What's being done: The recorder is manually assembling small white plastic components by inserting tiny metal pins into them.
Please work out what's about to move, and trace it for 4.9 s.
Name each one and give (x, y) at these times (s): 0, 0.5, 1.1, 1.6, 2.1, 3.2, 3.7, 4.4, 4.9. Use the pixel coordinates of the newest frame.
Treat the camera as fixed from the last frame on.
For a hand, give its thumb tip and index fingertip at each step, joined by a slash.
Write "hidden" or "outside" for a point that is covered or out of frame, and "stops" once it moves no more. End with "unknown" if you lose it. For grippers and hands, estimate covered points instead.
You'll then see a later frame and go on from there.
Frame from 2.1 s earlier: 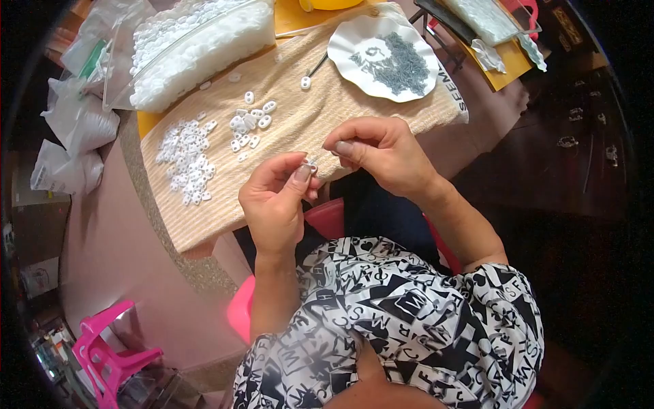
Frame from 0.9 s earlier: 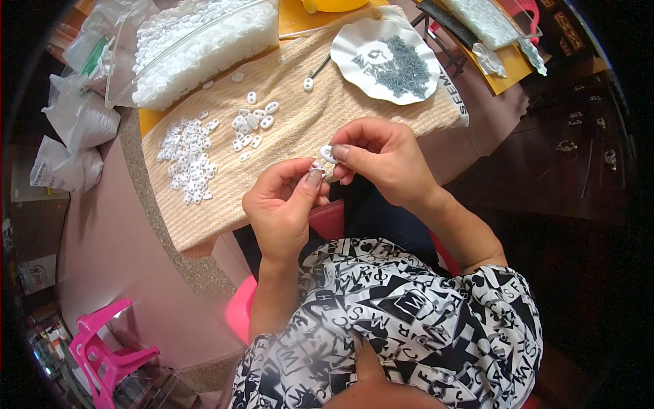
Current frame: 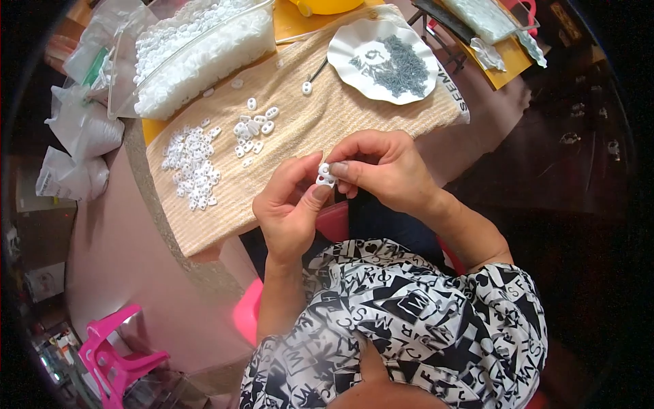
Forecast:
white plastic cord lock insert: (324, 181) (325, 188) (317, 171) (307, 168) (312, 131) hidden hidden hidden hidden
white oval cord lock housing: (326, 170) (327, 181) (319, 165) (309, 163) (314, 126) hidden hidden hidden hidden
left hand: (330, 186)/(317, 156) (332, 188)/(322, 173) (318, 181)/(311, 154) (311, 173)/(304, 151) (302, 171)/(291, 146) (249, 139)/(252, 124) (231, 140)/(231, 132) (260, 140)/(257, 139) (256, 136)/(254, 120)
right hand: (335, 169)/(328, 163) (331, 179)/(328, 177) (330, 165)/(319, 157) (318, 162)/(309, 155) (323, 125)/(317, 120) (375, 72)/(371, 69) (382, 75)/(375, 70) (381, 55)/(377, 53) (382, 53)/(383, 52)

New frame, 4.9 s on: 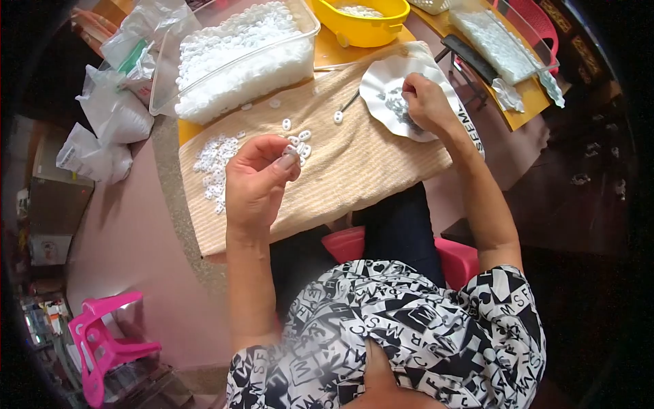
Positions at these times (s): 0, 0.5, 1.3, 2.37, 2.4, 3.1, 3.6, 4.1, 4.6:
white plastic cord lock insert: hidden hidden (324, 182) (307, 173) (306, 173) (325, 184) (329, 189) (332, 193) (331, 199)
left hand: (288, 158)/(288, 143) (303, 158)/(306, 139) (319, 186)/(317, 180) (302, 178)/(306, 168) (301, 179)/(306, 169) (316, 189)/(317, 176) (321, 191)/(322, 178) (325, 196)/(326, 189) (330, 198)/(332, 194)
right hand: (407, 90)/(408, 89) (409, 89)/(403, 87) (408, 102)/(405, 95) (400, 99)/(401, 97) (396, 103)/(399, 102) (338, 174)/(331, 167) (340, 183)/(335, 161) (342, 190)/(339, 169) (341, 195)/(339, 178)

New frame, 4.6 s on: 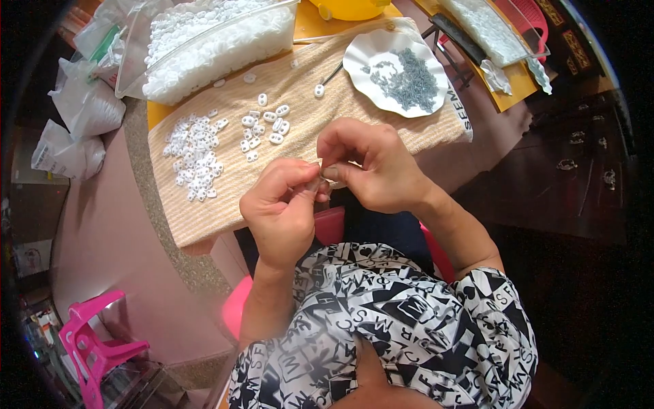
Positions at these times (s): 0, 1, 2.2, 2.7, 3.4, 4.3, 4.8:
white plastic cord lock insert: (319, 178) (362, 180) (317, 182) (331, 190) (340, 193) (318, 171) (320, 173)
white oval cord lock housing: (278, 125) (278, 125) (322, 138) (335, 166) (341, 169) (331, 166) (333, 156)
left hand: (316, 177)/(319, 172) (358, 182)/(358, 168) (313, 187)/(313, 171) (327, 194)/(329, 178) (333, 195)/(338, 179) (311, 175)/(315, 161) (315, 175)/(317, 162)
right hand: (329, 174)/(328, 155) (354, 110)/(351, 108) (334, 133)/(324, 126) (344, 172)/(328, 157) (346, 178)/(335, 168) (338, 170)/(334, 169) (342, 154)/(336, 156)

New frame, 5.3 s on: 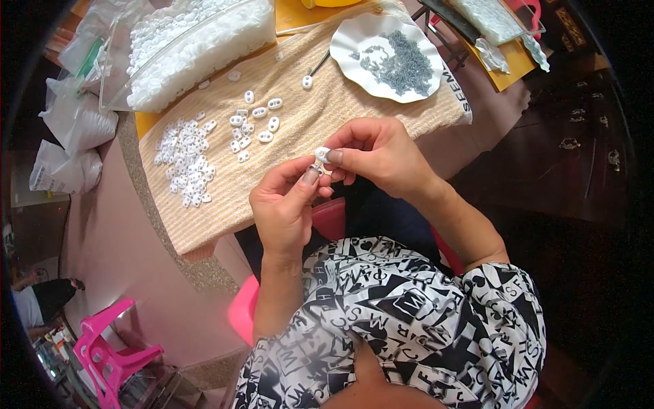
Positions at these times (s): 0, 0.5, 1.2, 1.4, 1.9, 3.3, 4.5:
white plastic cord lock insert: (317, 168) (317, 170) (322, 192) (319, 192) (314, 174) (311, 170) hidden
white oval cord lock housing: (323, 154) (320, 161) (322, 185) (320, 185) (316, 167) (312, 164) hidden
left hand: (309, 172)/(310, 158) (316, 174)/(312, 155) (330, 197)/(318, 172) (328, 197)/(314, 174) (315, 186)/(307, 158) (315, 174)/(308, 150) (343, 157)/(336, 151)
right hand: (333, 155)/(328, 152) (328, 163)/(321, 160) (331, 184)/(326, 180) (327, 186)/(323, 184) (328, 167)/(318, 166) (322, 162)/(316, 161) outside

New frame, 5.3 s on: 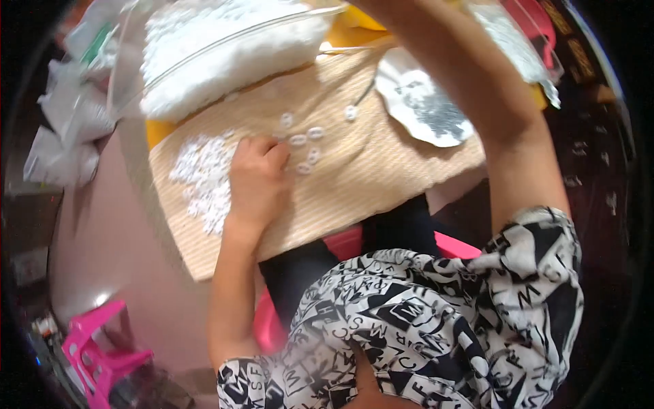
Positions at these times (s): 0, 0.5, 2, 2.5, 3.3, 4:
left hand: (280, 162)/(287, 154) (287, 142)/(288, 133) (355, 202)/(353, 196) (360, 204)/(361, 198) (365, 207)/(362, 196) (367, 210)/(364, 201)
right hand: outside (430, 82)/(422, 74) (392, 157)/(383, 167) (377, 199)/(370, 200) (385, 202)/(382, 184) (383, 205)/(387, 192)

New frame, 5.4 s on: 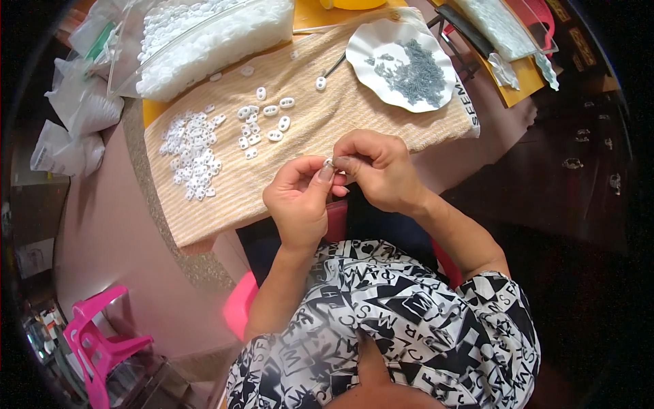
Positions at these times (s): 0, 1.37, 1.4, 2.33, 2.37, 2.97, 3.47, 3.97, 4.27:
white plastic cord lock insert: (329, 164) (320, 161) (323, 160) (328, 164) (328, 164) (335, 181) (338, 198) (337, 198) (327, 169)
white oval cord lock housing: (287, 102) (338, 149) (339, 149) (337, 155) (336, 156) (342, 170) (345, 189) (343, 191) (333, 162)
left hand: (327, 167)/(327, 161) (316, 163)/(317, 144) (319, 165)/(320, 145) (323, 168)/(322, 153) (323, 168)/(322, 154) (336, 188)/(329, 158) (347, 204)/(338, 179) (344, 203)/(336, 178) (324, 187)/(323, 152)
right hand: (339, 161)/(340, 160) (348, 146)/(330, 134) (350, 147)/(331, 136) (346, 159)/(334, 146) (347, 160)/(334, 146) (345, 175)/(340, 166) (349, 193)/(352, 185) (345, 193)/(343, 188) (343, 168)/(333, 160)

